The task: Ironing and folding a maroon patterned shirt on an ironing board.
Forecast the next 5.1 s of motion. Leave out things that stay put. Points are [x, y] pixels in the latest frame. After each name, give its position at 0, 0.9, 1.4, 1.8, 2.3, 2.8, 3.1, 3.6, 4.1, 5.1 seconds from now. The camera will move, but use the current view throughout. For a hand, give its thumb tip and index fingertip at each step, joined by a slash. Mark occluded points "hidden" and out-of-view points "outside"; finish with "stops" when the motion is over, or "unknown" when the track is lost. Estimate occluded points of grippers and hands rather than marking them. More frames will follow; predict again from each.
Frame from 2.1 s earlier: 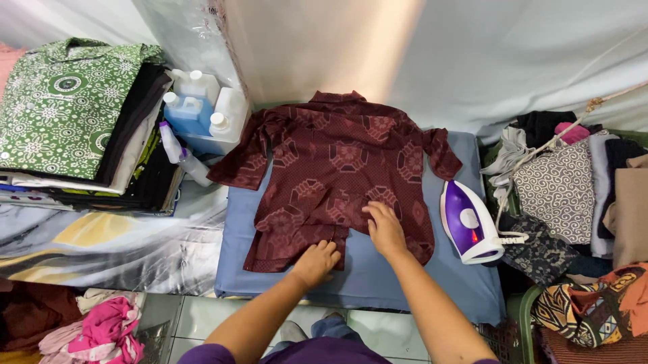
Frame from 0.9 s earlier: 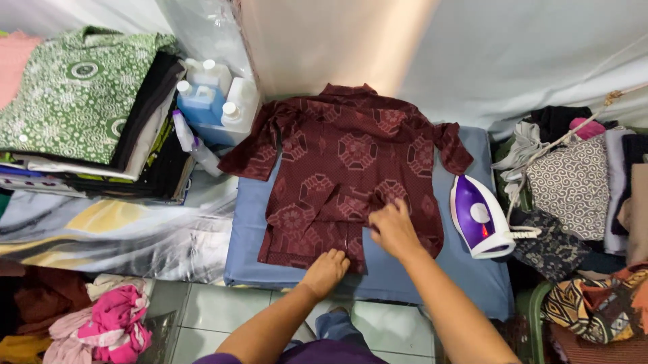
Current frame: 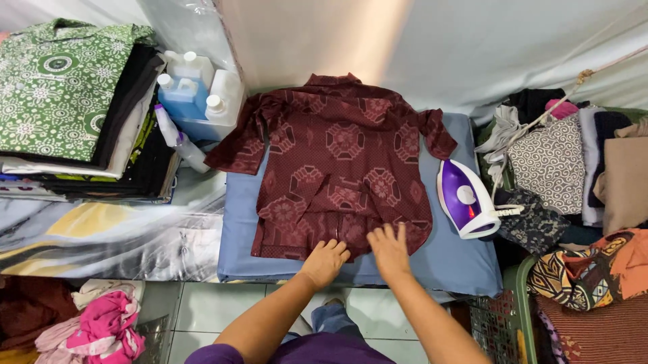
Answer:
purple and white iron: [466, 199] [466, 199] [466, 199] [466, 199] [466, 199] [466, 199] [466, 199] [466, 199] [466, 199] [415, 244]
left hand: [339, 264]/[345, 257] [287, 223]/[285, 216] [263, 253]/[257, 247] [265, 253]/[250, 233] [267, 256]/[269, 239] [285, 258]/[279, 253] [329, 229]/[329, 213] [387, 247]/[384, 214] [390, 222]/[382, 193] [259, 223]/[248, 224]
right hand: [375, 244]/[370, 233] [405, 250]/[412, 240] [435, 248]/[440, 245] [422, 245]/[430, 235] [421, 262]/[422, 241] [433, 260]/[427, 259] [431, 210]/[426, 205] [419, 166]/[418, 159] [449, 176]/[462, 162] [417, 244]/[425, 232]

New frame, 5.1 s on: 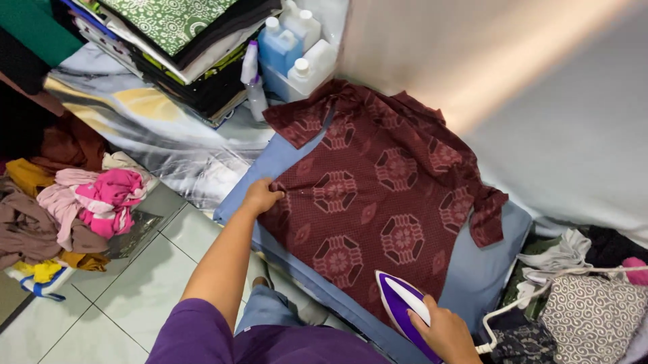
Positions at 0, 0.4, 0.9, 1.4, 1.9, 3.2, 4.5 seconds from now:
purple and white iron: [408, 311] [377, 289] [316, 247] [274, 211] [422, 299] [375, 238] [351, 207]
left hand: [283, 195]/[274, 190] [264, 213]/[264, 207] [260, 212]/[255, 203] [254, 210]/[247, 202] [265, 195]/[253, 192] [272, 189]/[267, 190] [286, 171]/[286, 164]
right hand: [410, 313]/[425, 306] [378, 289]/[386, 272] [315, 247]/[328, 237] [274, 211]/[285, 200] [427, 298]/[438, 290] [376, 235]/[386, 225] [349, 202]/[367, 193]

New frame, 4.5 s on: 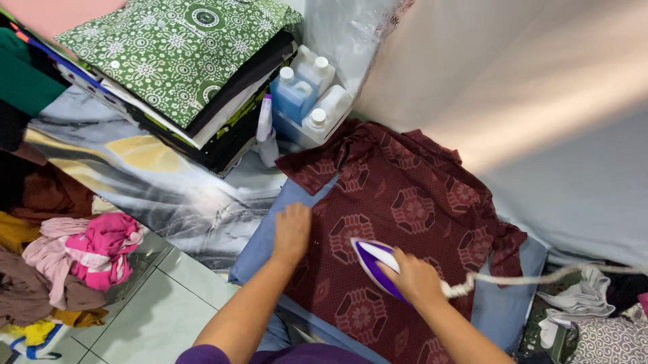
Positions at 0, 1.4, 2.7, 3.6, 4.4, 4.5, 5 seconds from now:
purple and white iron: [383, 269] [394, 185] [327, 270] [425, 287] [457, 274] [441, 301] [468, 304]
left hand: [304, 221]/[305, 214] [336, 273]/[332, 212] [288, 242]/[284, 230] [342, 265]/[339, 233] stops
right hand: [380, 263]/[395, 250] [393, 167]/[410, 171] [318, 273]/[332, 258] [421, 283]/[435, 274] [461, 259]/[472, 262] [439, 294]/[453, 286] [474, 289]/[486, 296]

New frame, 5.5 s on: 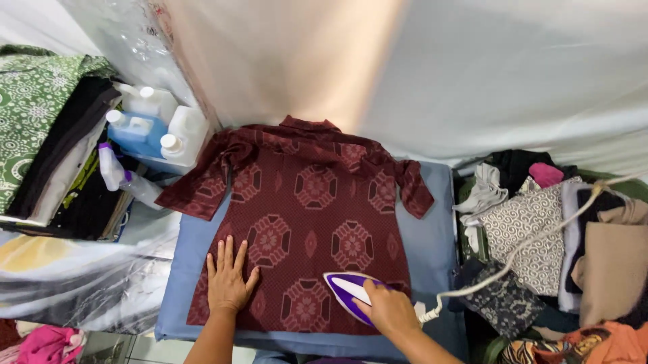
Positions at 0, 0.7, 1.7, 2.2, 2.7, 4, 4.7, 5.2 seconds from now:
purple and white iron: [360, 297] [340, 211] [309, 207] [302, 229] [328, 261] [245, 305] [411, 250] [435, 247]
left hand: [257, 267]/[243, 239] [244, 280]/[237, 245] [231, 270]/[226, 234] [228, 272]/[222, 238] [210, 286]/[208, 263] [188, 271]/[191, 260] [201, 264]/[195, 252] [225, 250]/[211, 238]
right hand: [355, 298]/[370, 285] [330, 205]/[341, 197] [299, 197]/[310, 187] [295, 213]/[312, 211] [320, 254]/[332, 244] [226, 316]/[237, 297] [409, 231]/[424, 233] [395, 272]/[403, 265]

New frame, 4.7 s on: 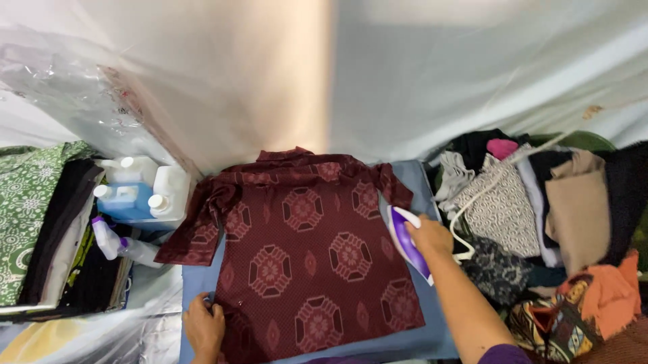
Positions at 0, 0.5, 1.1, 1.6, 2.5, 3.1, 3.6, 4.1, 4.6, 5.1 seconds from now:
maroon patterned shirt: [309, 243] [311, 240] [310, 242] [315, 276] [303, 281] [305, 260] stops
purple and white iron: [411, 243] [433, 234] [433, 234] [433, 234] [433, 234] [433, 234] [433, 234] [433, 234] [427, 245] [298, 312]
left hand: [214, 305]/[205, 295] [234, 285]/[218, 278] [230, 325]/[221, 313] [232, 343]/[236, 331] [287, 299]/[286, 270] [260, 189]/[254, 182] [285, 233]/[287, 209] [289, 254]/[283, 226] [217, 272]/[187, 254] [204, 282]/[187, 259]
right hand: [404, 224]/[419, 223] [401, 268]/[408, 259] [414, 301]/[423, 303] [407, 316]/[420, 301] [330, 277]/[331, 251] [321, 177]/[325, 174] [315, 222]/[304, 200] [328, 237]/[326, 213] [429, 235]/[441, 225] [295, 304]/[307, 288]

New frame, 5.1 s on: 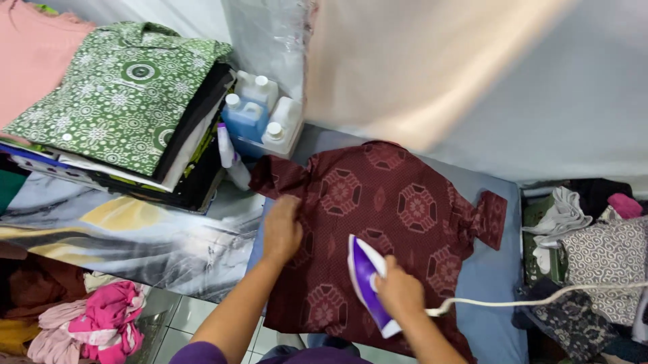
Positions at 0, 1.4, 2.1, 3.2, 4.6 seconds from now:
purple and white iron: [372, 284] [360, 204] [352, 161] [356, 212] [329, 224]
left hand: [295, 223]/[290, 197] [318, 188]/[319, 184] [311, 158]/[311, 156] [296, 233]/[284, 208] [296, 235]/[290, 208]
right hand: [377, 276]/[389, 266] [358, 182]/[373, 177] [348, 139]/[363, 137] [351, 192]/[364, 192] [321, 207]/[334, 198]

